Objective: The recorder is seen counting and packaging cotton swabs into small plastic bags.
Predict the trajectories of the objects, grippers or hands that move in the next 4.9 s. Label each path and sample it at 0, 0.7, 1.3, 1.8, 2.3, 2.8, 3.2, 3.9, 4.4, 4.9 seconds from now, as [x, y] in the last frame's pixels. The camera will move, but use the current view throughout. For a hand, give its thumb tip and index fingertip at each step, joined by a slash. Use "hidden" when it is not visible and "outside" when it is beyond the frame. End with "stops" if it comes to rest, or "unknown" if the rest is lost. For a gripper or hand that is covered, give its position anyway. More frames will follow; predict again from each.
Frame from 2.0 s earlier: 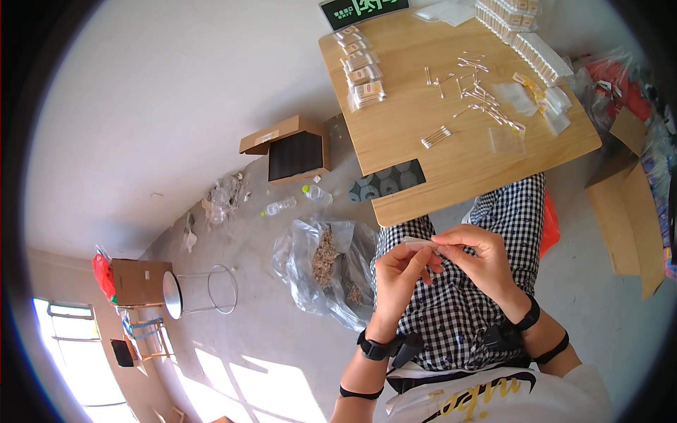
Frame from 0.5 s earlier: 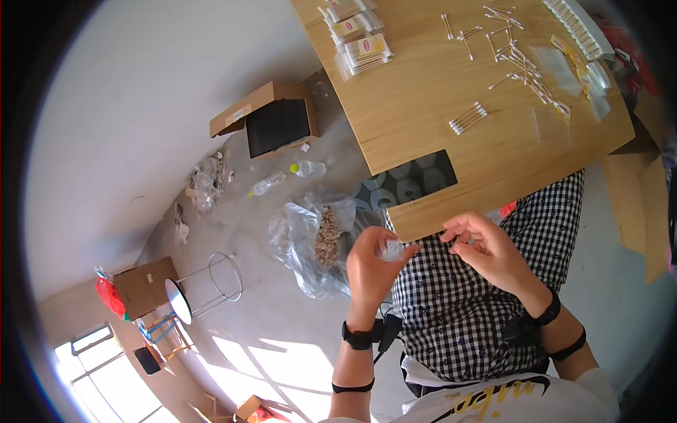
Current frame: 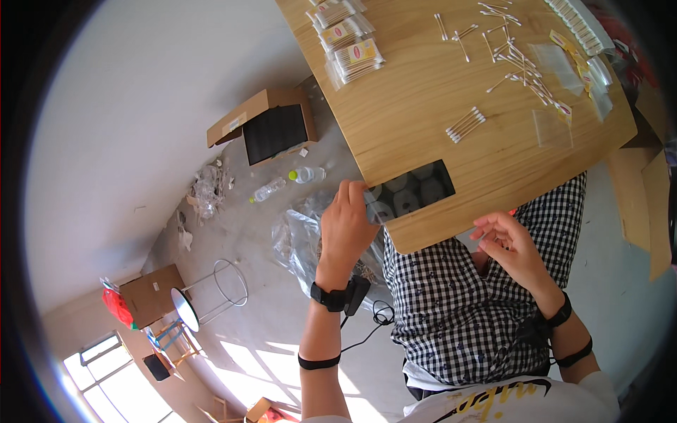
small clear plastic bag: [372, 206] [387, 207] [379, 206] [372, 205] stops
bunch of cotton swabs: [465, 125] [465, 124] [522, 125] [533, 117] [490, 132] [481, 132] [502, 118] [456, 156] [462, 154] [464, 142]
left hand: [372, 219]/[362, 187] [390, 223]/[381, 179] [517, 100]/[532, 77] [504, 118]/[517, 108] [469, 139]/[478, 113] [459, 141]/[462, 127] [447, 170]/[456, 153] [429, 152]/[416, 125] [452, 148]/[458, 138] [492, 175]/[451, 123]
right hand: [481, 243]/[477, 227] [487, 150]/[476, 128] [535, 137]/[532, 127] [543, 126]/[542, 111] [511, 141]/[509, 123] [505, 141]/[504, 130] [517, 125]/[517, 118] [479, 162]/[473, 142] [471, 163]/[467, 148] [498, 156]/[492, 140]

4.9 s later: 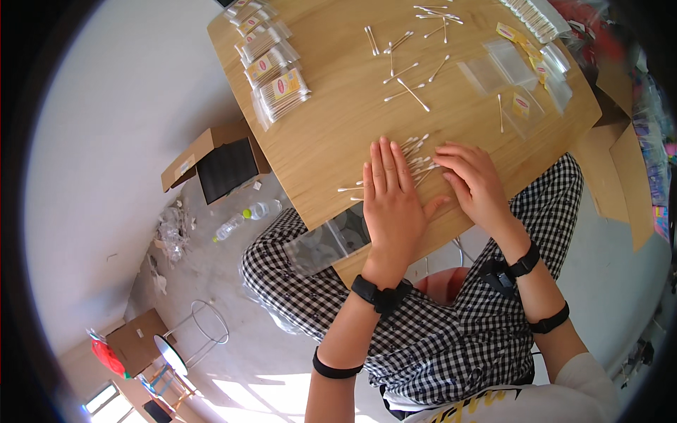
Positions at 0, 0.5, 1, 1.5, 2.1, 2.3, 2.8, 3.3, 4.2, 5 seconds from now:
bunch of cotton swabs: [410, 164] [418, 175] [408, 178] [412, 174] [418, 175] [418, 176] [416, 172] [414, 167] [404, 171] [405, 174]
single cotton swab: hidden hidden hidden [441, 173] [488, 159] [578, 167] hidden hidden hidden hidden
left hand: [446, 195]/[393, 147] [456, 213]/[400, 160] [374, 223]/[368, 213] [414, 210]/[408, 200] [458, 204]/[408, 154] [448, 203]/[406, 158] unknown
right hand: [450, 175]/[441, 158] [454, 178]/[455, 174] [448, 195]/[453, 194] [447, 175]/[450, 172] [516, 161]/[512, 158] [590, 185]/[590, 181] [545, 187]/[545, 174] [456, 184]/[449, 168] [430, 184]/[433, 152] [465, 159]/[446, 137]

